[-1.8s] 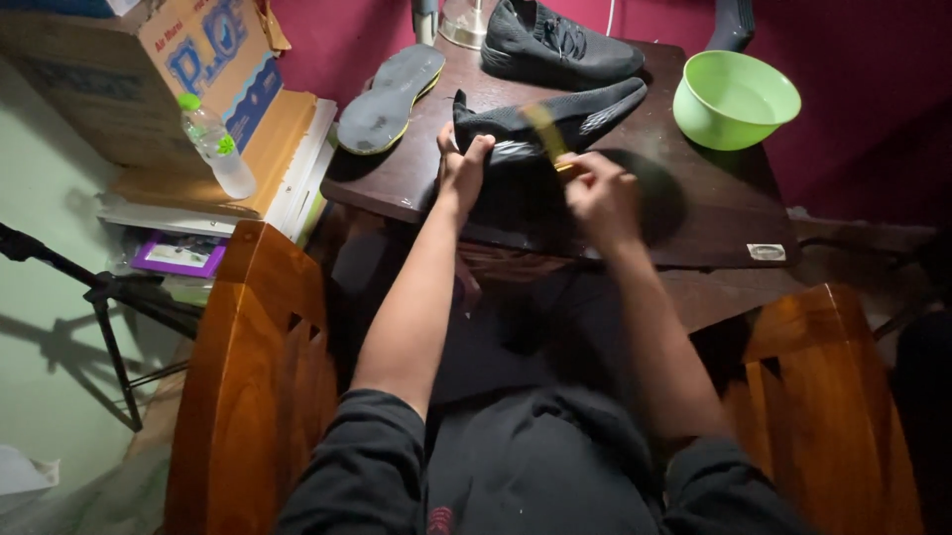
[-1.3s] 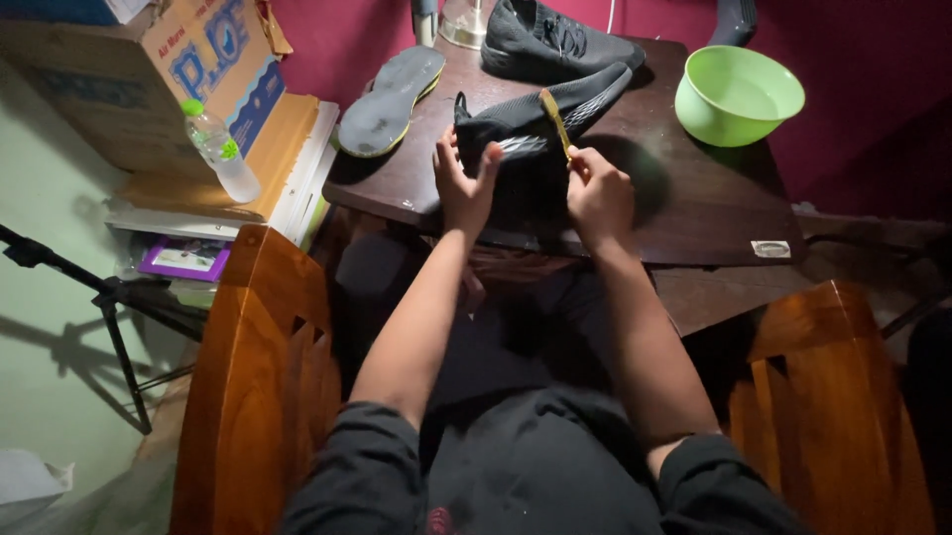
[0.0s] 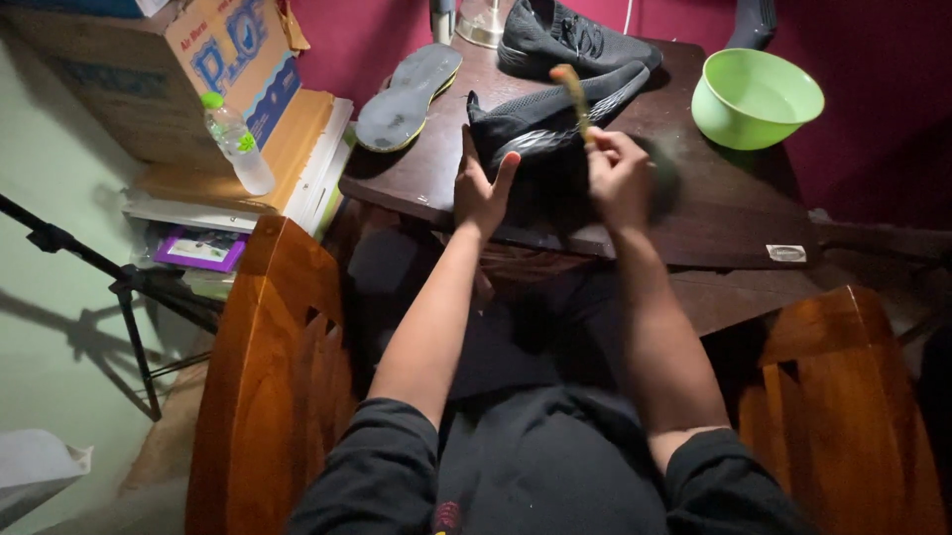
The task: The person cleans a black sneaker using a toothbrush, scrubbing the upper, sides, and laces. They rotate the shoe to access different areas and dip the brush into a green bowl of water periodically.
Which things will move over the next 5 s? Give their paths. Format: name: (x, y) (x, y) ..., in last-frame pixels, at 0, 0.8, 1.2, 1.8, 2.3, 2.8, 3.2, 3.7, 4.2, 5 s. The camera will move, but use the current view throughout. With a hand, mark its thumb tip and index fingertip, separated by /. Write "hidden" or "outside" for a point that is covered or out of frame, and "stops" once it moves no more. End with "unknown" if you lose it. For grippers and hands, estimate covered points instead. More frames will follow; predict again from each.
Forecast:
yellow toothbrush: (585, 120) (665, 99) (617, 112) (588, 115) (565, 138) (547, 165) (612, 133) (554, 174) (611, 145) (633, 146)
left hand: (514, 153)/(462, 127) (487, 158)/(466, 129) (503, 145)/(460, 127) (507, 151)/(465, 133) (515, 154)/(468, 124) (520, 157)/(469, 127) (529, 164)/(478, 120) (513, 158)/(473, 115) stops
right hand: (590, 148)/(585, 133) (669, 113)/(666, 103) (633, 138)/(625, 128) (607, 140)/(595, 125) (582, 159)/(573, 147) (565, 179)/(553, 166) (618, 167)/(620, 140) (561, 195)/(559, 182) (617, 171)/(613, 165) (622, 175)/(633, 157)

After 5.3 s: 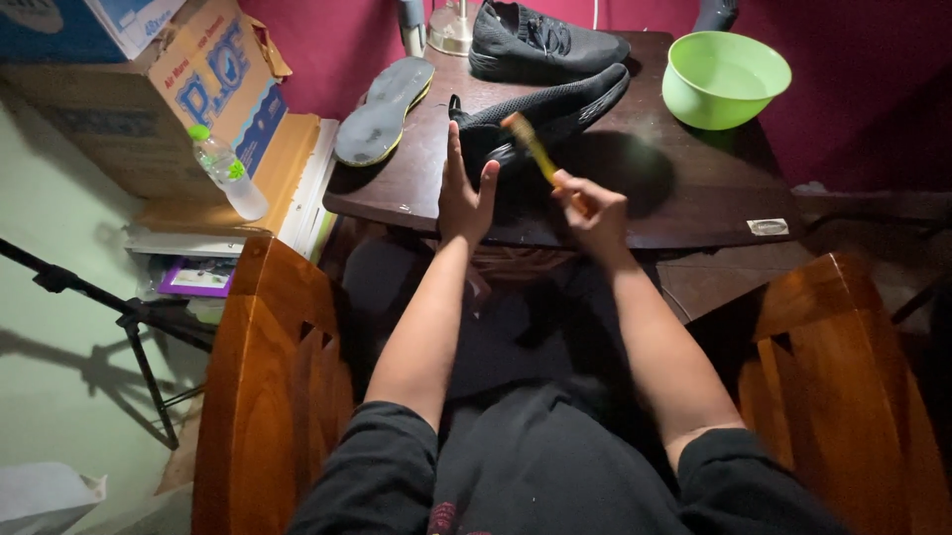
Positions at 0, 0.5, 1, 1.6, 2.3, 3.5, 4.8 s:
black knit sneaker: (535, 122) (537, 124) (536, 120) (539, 124) (542, 125) (563, 172) (619, 154)
yellow toothbrush: (544, 163) (590, 144) (534, 158) (511, 165) (574, 124) (621, 122) (593, 145)
left hand: (494, 162)/(451, 123) (497, 163)/(455, 124) (494, 163)/(452, 124) (499, 165)/(456, 125) (503, 168)/(459, 127) (579, 175)/(545, 152) (644, 226)/(684, 111)
right hand: (557, 191)/(554, 177) (591, 167)/(591, 157) (534, 186)/(535, 171) (522, 194)/(519, 173) (577, 154)/(581, 131) (607, 157)/(619, 139) (570, 195)/(580, 212)

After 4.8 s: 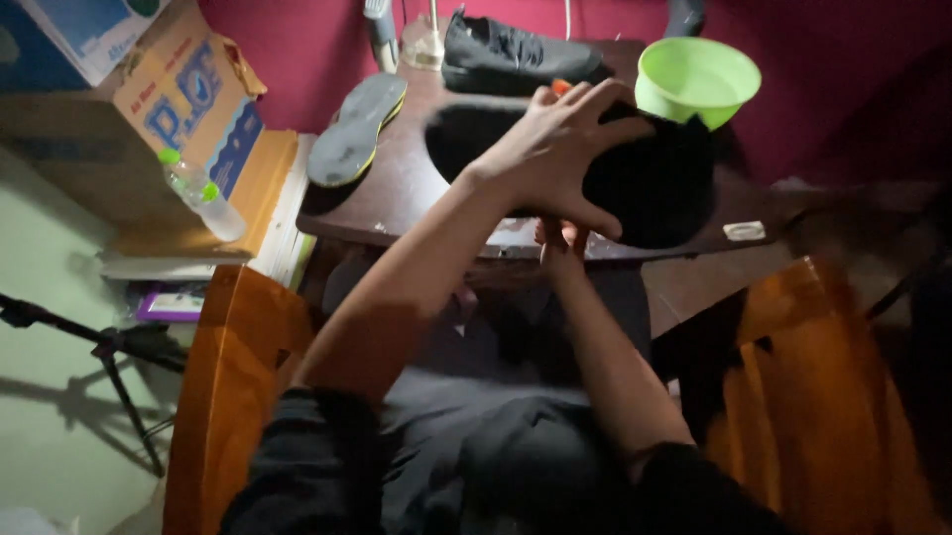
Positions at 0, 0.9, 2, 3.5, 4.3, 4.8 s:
black knit sneaker: (588, 166) (476, 192) (470, 207) (476, 189) stops
yellow toothbrush: (564, 156) (623, 214) (574, 177) (589, 205) (601, 149) (573, 151)
left hand: (613, 241)/(646, 127) (520, 178)/(516, 176) (522, 193)/(517, 181) (562, 195)/(562, 146) stops
right hand: (543, 206)/(555, 223) (631, 255)/(628, 223) (577, 202)/(578, 175) (601, 227)/(598, 211) (602, 178)/(599, 157) (580, 180)/(579, 160)

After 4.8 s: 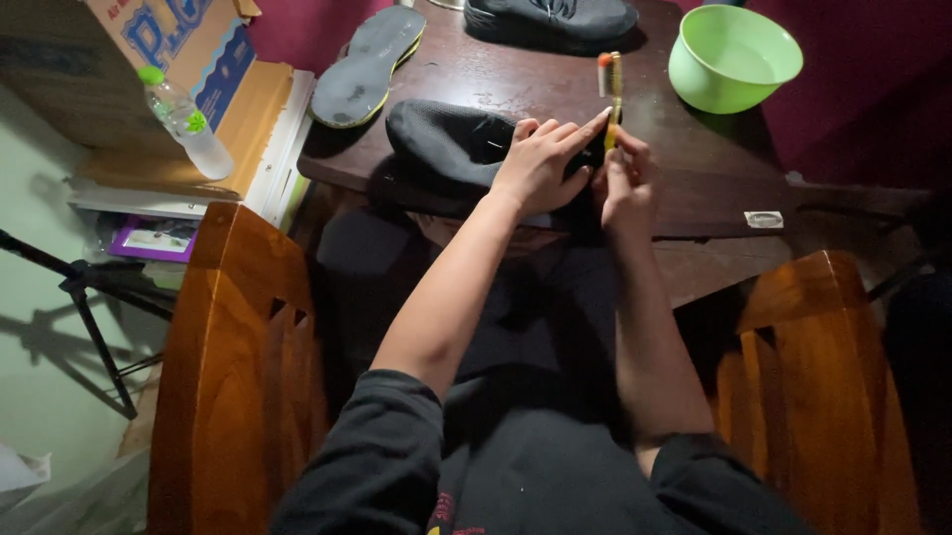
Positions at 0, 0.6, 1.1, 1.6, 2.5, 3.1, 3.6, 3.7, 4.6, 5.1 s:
yellow toothbrush: (613, 122) (637, 127) (611, 149) (598, 131) (647, 190) (642, 197) (627, 189) (633, 196) (615, 136) (607, 135)
left hand: (588, 174)/(608, 114) (588, 171)/(607, 112) (589, 175)/(602, 118) (588, 173)/(597, 116) (597, 194)/(599, 109) stops
right hand: (616, 154)/(617, 133) (632, 164)/(634, 139) (613, 180)/(612, 160) (608, 160)/(610, 141) (642, 209)/(648, 187) (642, 221)/(642, 205) (635, 207)/(629, 188) (636, 216)/(636, 198) (617, 162)/(619, 148) (609, 160)/(610, 144)

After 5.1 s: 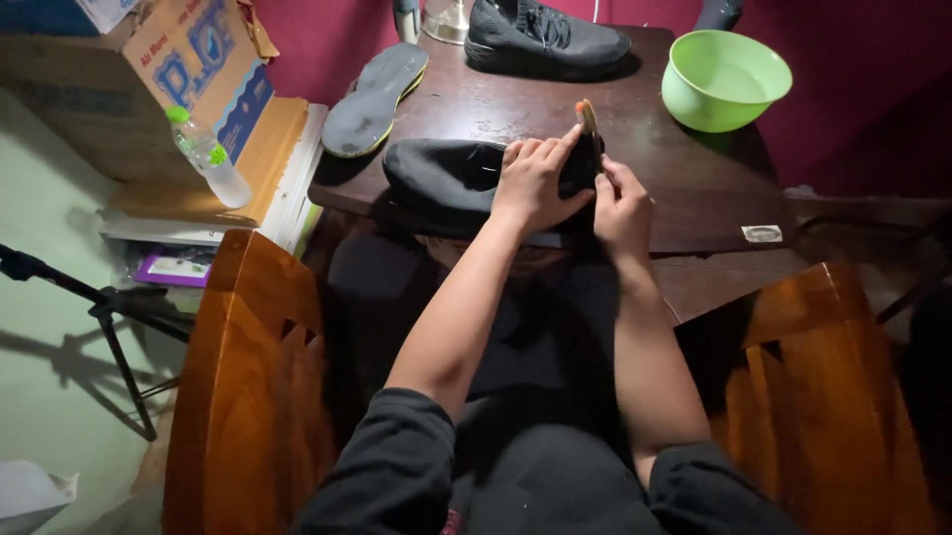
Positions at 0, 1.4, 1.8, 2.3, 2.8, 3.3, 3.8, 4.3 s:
yellow toothbrush: (598, 152) (615, 237) (611, 224) (605, 228) (598, 236) (599, 229) stops
left hand: (588, 202)/(580, 128) (592, 203)/(586, 128) (586, 193)/(584, 127) (586, 187)/(578, 125) (583, 186)/(574, 123) (584, 185)/(574, 123) (580, 179)/(573, 124) (581, 177)/(574, 122)
right hand: (600, 175)/(602, 160) (616, 256)/(612, 242) (610, 242)/(608, 224) (606, 236)/(608, 221) (601, 241)/(603, 215) (598, 224)/(604, 202) stops

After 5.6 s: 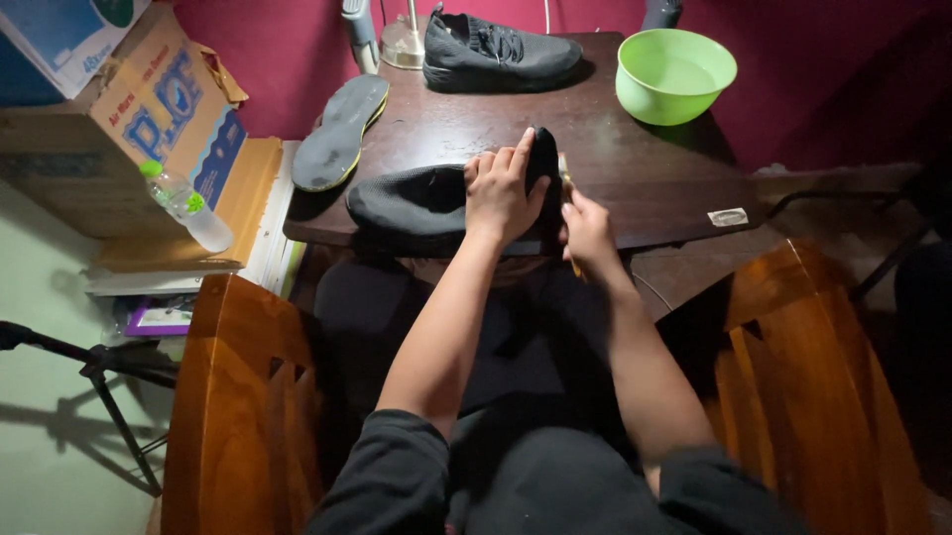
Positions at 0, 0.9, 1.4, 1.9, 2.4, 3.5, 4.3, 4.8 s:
yellow toothbrush: (570, 213) (572, 236) (572, 235) (574, 241) (572, 246) (568, 218) (569, 241) (571, 237)
right hand: (568, 205)/(569, 181) (568, 232)/(570, 204) (572, 230)/(576, 204) (573, 236)/(577, 210) (570, 243)/(573, 215) (568, 211)/(571, 184) (569, 233)/(574, 207) (570, 230)/(575, 204)

